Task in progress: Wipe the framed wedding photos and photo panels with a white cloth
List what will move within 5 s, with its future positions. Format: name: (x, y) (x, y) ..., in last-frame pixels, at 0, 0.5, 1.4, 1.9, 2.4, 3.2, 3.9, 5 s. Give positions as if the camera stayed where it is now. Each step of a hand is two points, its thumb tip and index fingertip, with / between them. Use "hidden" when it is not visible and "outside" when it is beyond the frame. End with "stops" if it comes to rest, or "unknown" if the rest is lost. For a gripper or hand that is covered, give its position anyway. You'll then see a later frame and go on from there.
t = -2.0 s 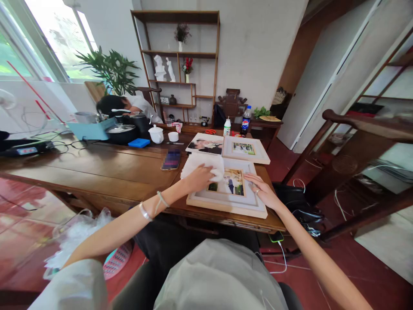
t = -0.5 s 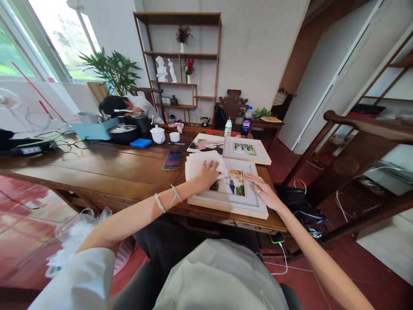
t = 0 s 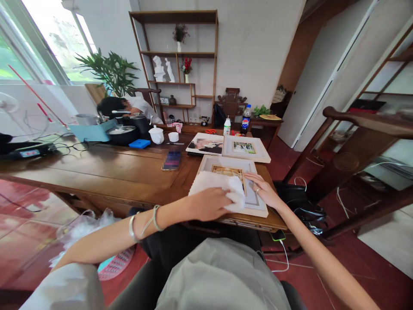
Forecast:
white cloth: (218, 188) (212, 160) (223, 167) (233, 161) (234, 196) (225, 165) (221, 177) (202, 167)
left hand: (227, 209)/(227, 206) (220, 173)/(224, 170) (228, 182)/(232, 179) (236, 171)/(241, 171) (244, 209)/(245, 208) (234, 178)/(237, 177) (225, 191)/(232, 190) (211, 180)/(213, 178)

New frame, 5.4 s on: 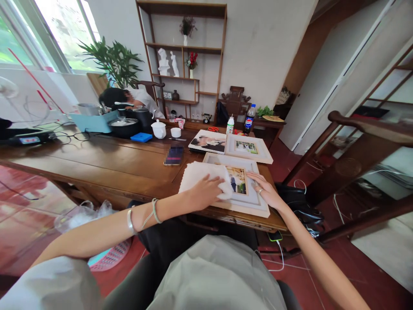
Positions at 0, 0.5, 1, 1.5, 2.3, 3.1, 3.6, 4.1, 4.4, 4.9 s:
white cloth: (206, 179) (211, 157) (213, 183) (214, 158) (210, 160) (225, 183) (225, 162) (237, 196) (228, 174) (237, 160)
left hand: (217, 199)/(219, 195) (219, 169)/(219, 167) (224, 205)/(225, 198) (222, 170)/(222, 168) (219, 172)/(222, 168) (235, 202)/(237, 197) (233, 177)/(234, 175) (254, 214)/(251, 208) (244, 190)/(240, 185) (239, 173)/(244, 173)

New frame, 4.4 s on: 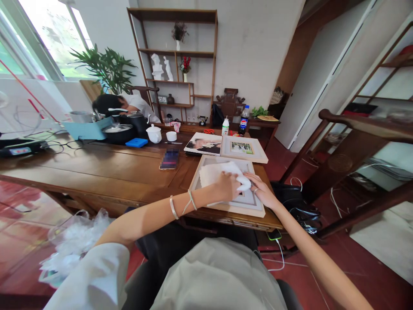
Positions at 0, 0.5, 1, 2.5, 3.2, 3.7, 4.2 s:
white cloth: (224, 176) (233, 162) (192, 154) (205, 177) (209, 157) (207, 192) (212, 170)
left hand: (240, 190)/(236, 186) (235, 174)/(240, 174) (199, 162)/(202, 164) (214, 196)/(215, 195) (217, 171)/(217, 167) (218, 215)/(218, 209) (222, 186)/(220, 182)

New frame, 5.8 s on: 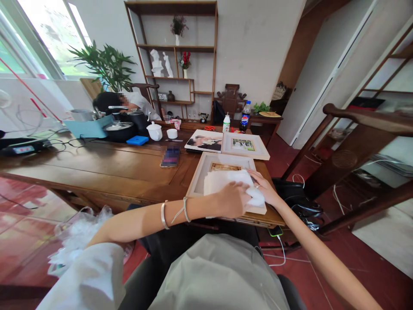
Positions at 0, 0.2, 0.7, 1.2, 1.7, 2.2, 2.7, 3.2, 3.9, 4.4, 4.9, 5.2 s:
white cloth: (232, 187) (236, 194) (233, 173) (231, 158) (201, 154) (205, 158) (222, 173) (201, 156) (198, 150) (205, 168) (204, 164) (216, 176)
left hand: (250, 205)/(247, 200) (257, 214)/(252, 206) unknown

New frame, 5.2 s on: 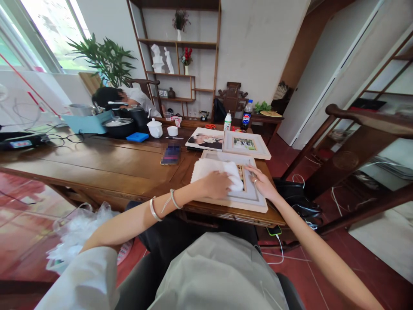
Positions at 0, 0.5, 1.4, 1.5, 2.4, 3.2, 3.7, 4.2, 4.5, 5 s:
white cloth: (217, 175) (223, 184) (229, 176) (226, 167) (218, 181) (234, 156) (204, 170) (203, 159) (204, 162) (203, 173)
left hand: (228, 188)/(227, 190) (236, 201)/(236, 199) (244, 193)/(244, 189) (238, 186)/(239, 180) (221, 197)/(230, 199) (237, 169)/(243, 169) (208, 183)/(215, 182) (209, 171)/(215, 167) (211, 175)/(215, 173) (215, 190)/(216, 187)

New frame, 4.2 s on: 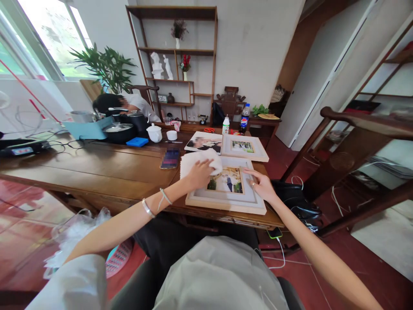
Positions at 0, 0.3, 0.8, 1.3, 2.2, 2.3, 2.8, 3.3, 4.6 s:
white cloth: (201, 163) (202, 166) (201, 176) (204, 165) (210, 162) (208, 172) (208, 174) (209, 167) hidden
left hand: (208, 175)/(214, 170) (210, 178)/(214, 176) (214, 193)/(214, 190) (214, 178)/(213, 176) (210, 175)/(214, 172) (210, 186)/(213, 183) (219, 193)/(216, 185) (220, 183)/(219, 181) unknown

